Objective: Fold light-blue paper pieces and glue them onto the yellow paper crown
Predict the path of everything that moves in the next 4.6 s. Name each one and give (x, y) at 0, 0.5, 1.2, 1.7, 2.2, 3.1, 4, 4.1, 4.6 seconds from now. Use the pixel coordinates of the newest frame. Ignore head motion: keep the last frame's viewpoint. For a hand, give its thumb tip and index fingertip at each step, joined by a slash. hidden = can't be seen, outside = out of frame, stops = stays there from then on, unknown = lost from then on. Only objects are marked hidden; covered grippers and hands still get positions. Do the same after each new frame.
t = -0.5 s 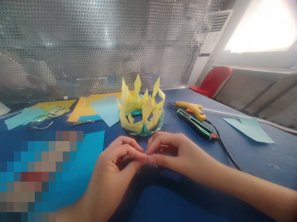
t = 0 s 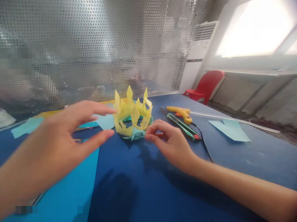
folded light-blue paper piece: (138, 134) (138, 137) (131, 151) (129, 153) (127, 155) (130, 154) (132, 158) (133, 159) (131, 162)
right hand: (145, 135)/(147, 140) (146, 137)/(147, 142) (140, 152)/(142, 156) (138, 154)/(139, 158) (134, 159)/(137, 161) (136, 158)/(134, 162) (135, 158)/(133, 159) (134, 157)/(133, 159) (133, 156)/(139, 160)

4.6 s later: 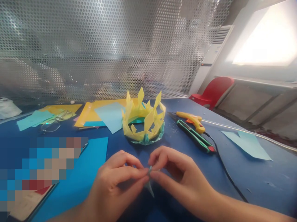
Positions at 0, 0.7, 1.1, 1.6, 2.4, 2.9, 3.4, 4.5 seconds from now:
folded light-blue paper piece: (149, 178) (149, 177) (148, 177) (148, 175) (149, 177) (144, 184) (143, 182) (143, 175)
left hand: (143, 172)/(150, 176) (143, 174)/(147, 181) (139, 175)/(145, 182) (140, 177)/(148, 183) (148, 184)/(145, 184) (159, 209)/(146, 178) (154, 213)/(145, 175) (153, 198)/(146, 163)
right hand: (152, 171)/(159, 177) (149, 172)/(158, 176) (148, 176)/(153, 181) (148, 174)/(154, 182) (153, 177)/(157, 178) (156, 176)/(155, 182) (158, 171)/(152, 181) (157, 163)/(154, 173)

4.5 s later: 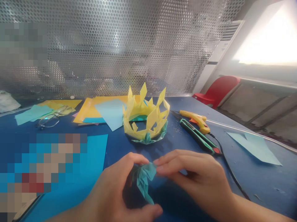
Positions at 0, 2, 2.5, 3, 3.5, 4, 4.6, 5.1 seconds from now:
folded light-blue paper piece: (145, 179) (145, 184) (146, 185) (146, 189) (157, 178) (152, 178) (147, 177) (147, 164)
left hand: (155, 204)/(148, 166) (53, 163)/(47, 151) unknown
right hand: (160, 166)/(158, 178) (166, 169)/(170, 188) (166, 173)/(169, 190) (165, 181)/(170, 197) (181, 190)/(174, 198) (173, 199)/(160, 205) (162, 167)/(176, 175) (157, 156)/(154, 158)

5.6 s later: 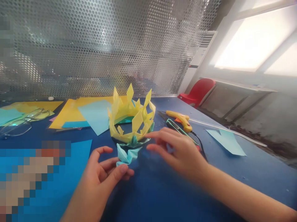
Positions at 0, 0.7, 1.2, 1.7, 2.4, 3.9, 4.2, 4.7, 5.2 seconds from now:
folded light-blue paper piece: (128, 156) (127, 160) (127, 164) (130, 172) (130, 173) (128, 172) stops
yellow hot glue gun: (180, 118) (182, 115) (182, 103) (166, 132) (162, 137) (163, 141) (163, 141) (166, 141) (166, 142)
left hand: (129, 156)/(112, 151) (124, 164)/(119, 158) (130, 170)/(121, 164) (137, 177)/(126, 172) (137, 179)/(128, 173) (134, 176)/(127, 172) (135, 177)/(127, 172) (134, 175)/(126, 171) (133, 174)/(125, 169)
right hand: (149, 142)/(146, 139) (180, 119)/(180, 118) (176, 110)/(171, 111) (162, 142)/(166, 133) (161, 143)/(164, 137) (160, 140)/(161, 140) (160, 139)/(161, 138) (161, 139)/(163, 140) (160, 139)/(162, 140)

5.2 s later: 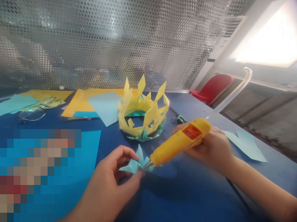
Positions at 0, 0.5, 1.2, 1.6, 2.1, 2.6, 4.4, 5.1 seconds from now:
yellow hot glue gun: (182, 140) (184, 142) (186, 140) (186, 141) (188, 139) (188, 139) (195, 141) (197, 135)
right hand: (177, 137)/(177, 137) (178, 138)/(179, 137) (180, 134)/(181, 138) (180, 135)/(181, 137) (182, 133)/(183, 137) (184, 131)/(185, 135) (178, 137)/(185, 134) (181, 137)/(190, 135)

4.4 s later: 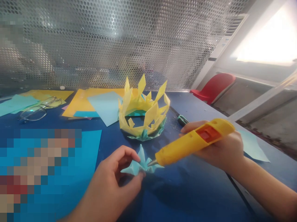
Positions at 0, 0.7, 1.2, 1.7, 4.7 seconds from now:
folded light-blue paper piece: (141, 165) (142, 165) (145, 175) stops
yellow hot glue gun: (196, 141) (198, 134) (194, 116) (180, 130) (142, 159)
left hand: (148, 170)/(139, 166) (148, 171)/(140, 167) (142, 184)/(143, 164) (216, 195)/(152, 145) unknown
right hand: (179, 136)/(186, 133) (182, 137)/(191, 135) (180, 125)/(191, 125) (199, 153)/(175, 152) unknown

